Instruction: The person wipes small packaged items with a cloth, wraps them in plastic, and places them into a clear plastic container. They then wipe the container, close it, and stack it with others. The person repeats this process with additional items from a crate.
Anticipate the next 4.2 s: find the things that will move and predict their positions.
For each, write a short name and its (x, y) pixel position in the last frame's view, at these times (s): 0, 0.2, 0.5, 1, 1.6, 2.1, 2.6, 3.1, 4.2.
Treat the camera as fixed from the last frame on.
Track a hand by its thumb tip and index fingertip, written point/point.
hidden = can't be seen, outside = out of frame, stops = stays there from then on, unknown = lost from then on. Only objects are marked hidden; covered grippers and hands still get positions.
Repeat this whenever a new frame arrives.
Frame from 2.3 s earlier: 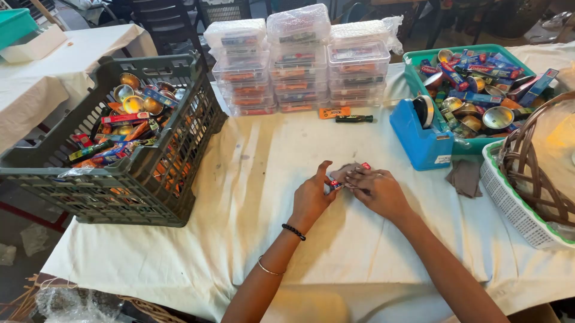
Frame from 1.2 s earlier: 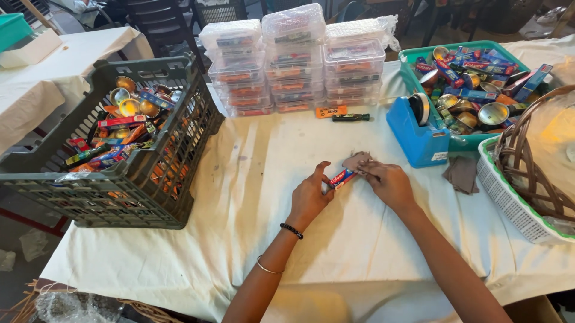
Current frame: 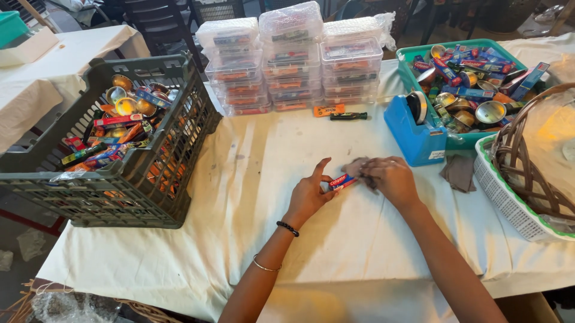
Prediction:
grey-brown wiping cloth: (360, 170) (346, 179) (340, 183) (358, 173) (344, 183) stops
right hand: (371, 177)/(366, 172) (353, 188)/(353, 186) (350, 191)/(341, 187) (371, 176)/(363, 173) (351, 187)/(345, 183) (352, 187)/(347, 184) (352, 186)/(347, 183) (355, 185)/(348, 182) (350, 187)/(344, 182)

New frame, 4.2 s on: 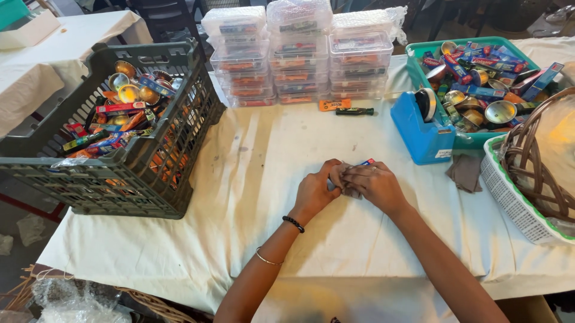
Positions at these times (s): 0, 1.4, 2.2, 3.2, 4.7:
red and blue toothpaste box: (352, 172) (349, 176) (347, 180) (349, 179) (356, 155)
grey-brown wiping cloth: (346, 179) (361, 172) (358, 172) (354, 173) (368, 163)
left hand: (340, 191)/(338, 162) (340, 181)/(344, 169) (346, 183)/(345, 170) (349, 183)/(350, 173) (344, 178)/(335, 180)
right hand: (353, 184)/(347, 179) (363, 176)/(357, 166) (355, 178)/(351, 164) (355, 183)/(355, 169) (366, 166)/(362, 165)

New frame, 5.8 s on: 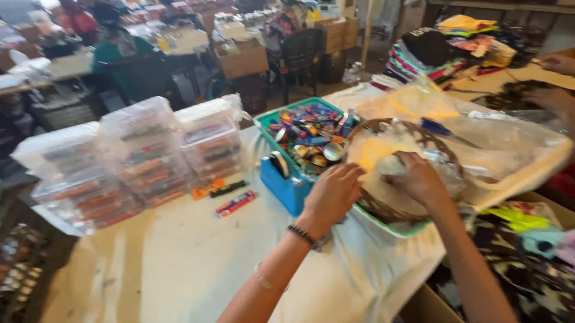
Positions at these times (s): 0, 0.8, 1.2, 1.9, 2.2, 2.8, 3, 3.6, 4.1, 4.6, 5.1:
red and blue toothpaste box: (235, 204) (235, 204) (235, 204) (235, 204) (235, 204) (235, 204) (235, 204) (235, 204) (235, 204) (240, 206) (267, 218)
clear plastic bag: hidden hidden hidden (386, 147) (361, 138) (264, 223) (244, 240) (232, 251) (237, 250) (194, 238) (214, 245)
pale flat stone: (392, 167) (412, 162) (432, 150) (403, 174) (401, 175) (393, 180) stops
left hand: (360, 184)/(364, 172) (383, 183)/(384, 152) (382, 171)/(381, 166) (376, 159)/(371, 159) (365, 151)/(364, 153) (238, 232)/(234, 233) (232, 257)/(220, 244) (224, 292)/(222, 269) (228, 280)/(225, 270) (211, 264)/(202, 265) (220, 265)/(222, 263)
right hand: (392, 181)/(397, 154) (407, 157)/(422, 150) (439, 148)/(444, 142) (390, 183)/(400, 164) (387, 187)/(392, 161) (411, 161)/(417, 151) (382, 193)/(378, 189) (260, 248)/(257, 247) (265, 231)/(259, 229) (260, 207)/(248, 191) (280, 226)/(281, 214)

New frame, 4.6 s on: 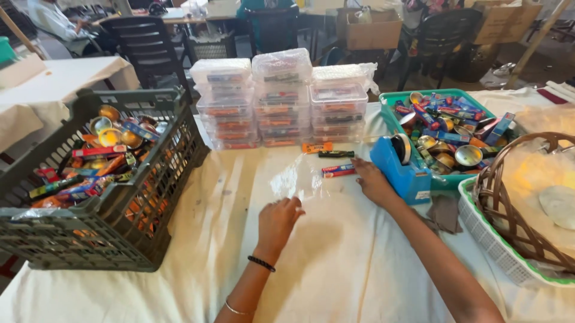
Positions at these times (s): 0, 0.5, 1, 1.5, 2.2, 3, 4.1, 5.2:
red and blue toothpaste box: (340, 170) (368, 192) (346, 209) (347, 216) (343, 224) (344, 230) (312, 219) (320, 225)
clear plastic bag: (296, 182) (307, 197) (305, 195) (299, 196) (307, 200) (310, 211) (318, 208) (324, 214)
left hand: (304, 212)/(296, 210) (307, 216)/(309, 215) (317, 226)/(308, 219) (319, 222)/(311, 214) (328, 216)/(327, 212) (338, 225)/(339, 221) (345, 230)/(346, 225) (317, 216)/(317, 222)
right hand: (357, 179)/(352, 160) (376, 205)/(380, 194) (363, 224)/(365, 205) (365, 226)/(364, 211) (355, 233)/(351, 220) (352, 237)/(350, 231) (348, 234)/(356, 229) (367, 224)/(357, 210)

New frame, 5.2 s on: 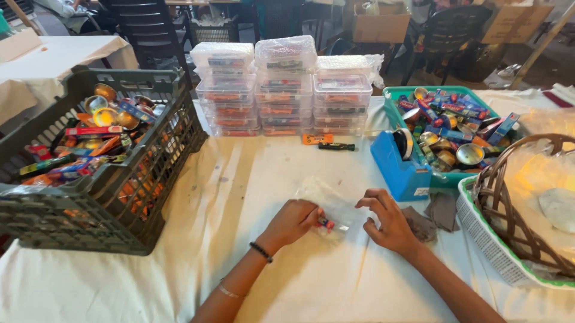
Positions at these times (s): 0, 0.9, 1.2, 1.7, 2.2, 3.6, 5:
red and blue toothpaste box: (322, 220) (308, 204) (308, 204) (308, 204) (308, 204) (309, 212) (316, 212)
clear plastic bag: (325, 209) (314, 196) (316, 194) (317, 194) (320, 198) (318, 203) (322, 195)
small dark green bottle: (336, 146) (342, 159) (365, 184) (360, 201) (346, 202) (314, 206) (316, 200)
orange sachet: (317, 138) (317, 138) (317, 138) (317, 138) (317, 138) (317, 138) (351, 168)
left hand: (318, 210)/(318, 216) (297, 219)/(304, 197) (298, 214)/(297, 188) (299, 217)/(289, 185) (298, 221)/(292, 188) (287, 215)/(291, 192) (304, 230)/(306, 204)
right hand: (369, 221)/(359, 206) (363, 170)/(352, 158) (388, 190)/(383, 179) (385, 205)/(375, 194) (369, 206)/(366, 198) (348, 220)/(353, 206) (350, 168)/(352, 162)

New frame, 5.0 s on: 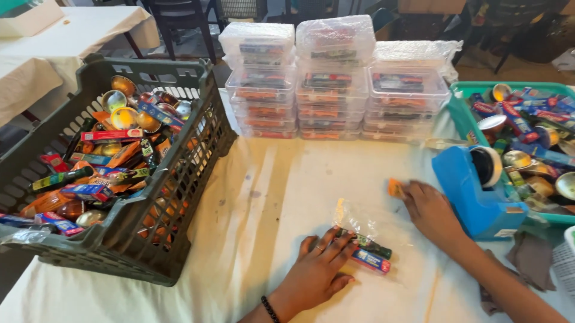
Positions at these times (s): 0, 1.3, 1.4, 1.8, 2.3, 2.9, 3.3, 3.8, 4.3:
orange sachet: (398, 188) (429, 260) (425, 255) (424, 242) (422, 236) (401, 237) (380, 233) (377, 230) (376, 229)
left hand: (349, 280)/(353, 247) (341, 245)/(334, 221) (341, 247)/(334, 220) (343, 248)/(335, 220) (343, 249)/(335, 221) (342, 249)/(336, 220) (341, 249)/(336, 219) stops
right hand: (404, 197)/(407, 189) (437, 252)/(425, 251) (437, 247)/(424, 245) (437, 231)/(424, 233) (440, 228)/(427, 227) (425, 243)/(416, 228) (413, 252)/(408, 244) (410, 262)/(398, 235) (411, 262)/(407, 241)

